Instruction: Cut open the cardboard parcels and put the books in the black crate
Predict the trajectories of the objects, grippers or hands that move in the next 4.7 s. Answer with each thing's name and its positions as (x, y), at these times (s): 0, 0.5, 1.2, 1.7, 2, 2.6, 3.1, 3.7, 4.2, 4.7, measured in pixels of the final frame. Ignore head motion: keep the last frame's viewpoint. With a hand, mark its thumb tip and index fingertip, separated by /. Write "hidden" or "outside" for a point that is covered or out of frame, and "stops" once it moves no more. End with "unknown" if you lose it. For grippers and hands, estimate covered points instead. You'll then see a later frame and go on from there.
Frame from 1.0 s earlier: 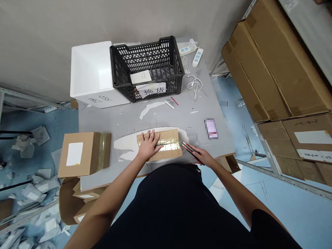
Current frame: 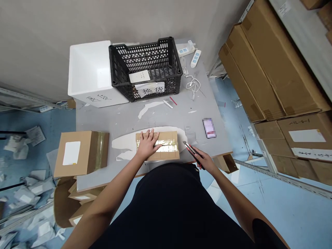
red and black utility knife: (192, 154) (188, 154) (190, 163) (194, 139) (196, 129) (189, 132) stops
right hand: (194, 154)/(192, 147) (189, 153)/(187, 145) (191, 163)/(188, 154) unknown

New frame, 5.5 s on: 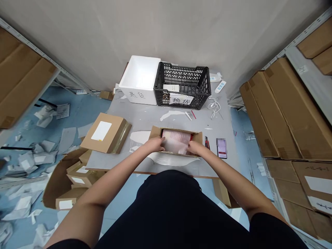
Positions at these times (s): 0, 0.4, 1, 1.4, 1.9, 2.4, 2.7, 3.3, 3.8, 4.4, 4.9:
taped cardboard box: (175, 144) (176, 142) (177, 138) (178, 137) (178, 138) (180, 138) (180, 138) (176, 137) stops
red book: (175, 141) (176, 139) (177, 138) (178, 138) (177, 139) (175, 140) (176, 141) (175, 137) (176, 126) (190, 122) (187, 149)
white foam wrapping sheet: (175, 141) (176, 138) (177, 137) (178, 137) (177, 137) (177, 138) (177, 139) (176, 135) (176, 123) (188, 122) (185, 159)
left hand: (163, 151)/(164, 139) (166, 144)/(173, 135) (170, 136)/(173, 134) (172, 134)/(174, 133) (170, 136)/(167, 132) (166, 135)/(166, 130) (167, 138)/(168, 138) (168, 133)/(169, 131) (163, 122)/(161, 115) (166, 127)/(171, 122) (170, 138)/(174, 129)
right hand: (186, 149)/(188, 147) (182, 143)/(180, 134) (183, 141)/(185, 136) (183, 141)/(183, 135) (183, 143)/(185, 136) (183, 142)/(185, 136) (185, 140)/(184, 136) (181, 139)/(180, 135) (185, 127)/(187, 126) (206, 126)/(201, 122) (196, 148)/(193, 142)

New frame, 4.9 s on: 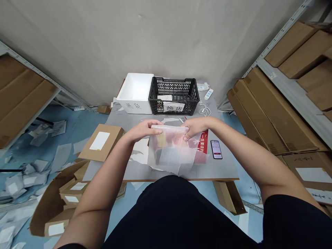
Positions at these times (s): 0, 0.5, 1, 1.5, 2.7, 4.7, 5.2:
red book: (177, 144) (176, 156) (179, 148) (182, 153) (182, 154) (168, 155) (184, 157)
white foam wrapping sheet: (174, 149) (177, 159) (181, 146) (184, 150) (180, 155) hidden (239, 208)
left hand: (162, 135)/(165, 129) (169, 154)/(171, 149) (162, 151)/(166, 148) (164, 153)/(167, 154) (200, 180)/(209, 168) (159, 165)/(161, 153) (177, 165)/(177, 154)
right hand: (185, 143)/(183, 138) (178, 143)/(175, 137) (200, 150)/(189, 147) (199, 158)/(193, 151) (191, 161)/(191, 152) unknown

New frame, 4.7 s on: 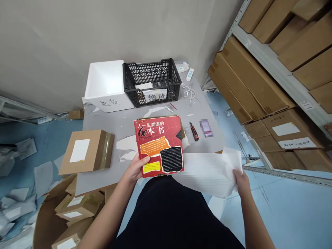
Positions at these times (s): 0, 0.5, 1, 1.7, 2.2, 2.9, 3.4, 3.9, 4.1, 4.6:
red book: (159, 146) (166, 145) (178, 144) (181, 134) (181, 141) (168, 138) (172, 141) (161, 146) (162, 139) (156, 129)
white foam wrapping sheet: hidden (230, 174) (230, 222) stops
left hand: (151, 158)/(152, 146) (170, 153)/(168, 143) (186, 149)/(183, 139) (171, 135)/(167, 130) (168, 134)/(168, 131) (150, 143)/(152, 138) (151, 138)/(155, 136) (139, 141)/(148, 139) (142, 146)/(146, 140) (133, 129)/(135, 125)

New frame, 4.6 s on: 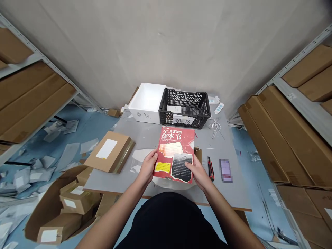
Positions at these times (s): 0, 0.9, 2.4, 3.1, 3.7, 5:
taped cardboard box: (198, 156) (198, 156) (175, 164) outside outside outside
red book: (175, 154) (176, 103) (175, 108) stops
left hand: (160, 154)/(161, 149) (171, 100)/(170, 100) (154, 161)/(157, 159) (202, 209)/(202, 205) outside outside/(250, 243)
right hand: (185, 162)/(186, 151) (181, 102)/(181, 101) (197, 176)/(195, 172) outside outside unknown

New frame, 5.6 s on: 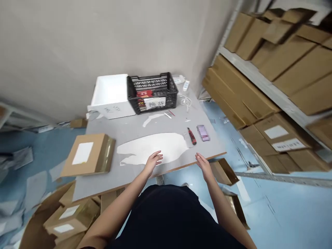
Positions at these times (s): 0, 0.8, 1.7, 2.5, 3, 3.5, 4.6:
cardboard parcel with white labels: (88, 155) (88, 155) (96, 158) (155, 143) (155, 137) (155, 140) (157, 145)
left hand: (160, 154)/(161, 151) (87, 180)/(87, 180) (65, 173)/(78, 168) (130, 141)/(135, 142) (130, 141)/(137, 140) (130, 131)/(138, 131) (131, 139)/(139, 138)
right hand: (198, 156)/(196, 153) (110, 137)/(111, 136) (98, 142)/(102, 144) (168, 135)/(166, 136) unknown

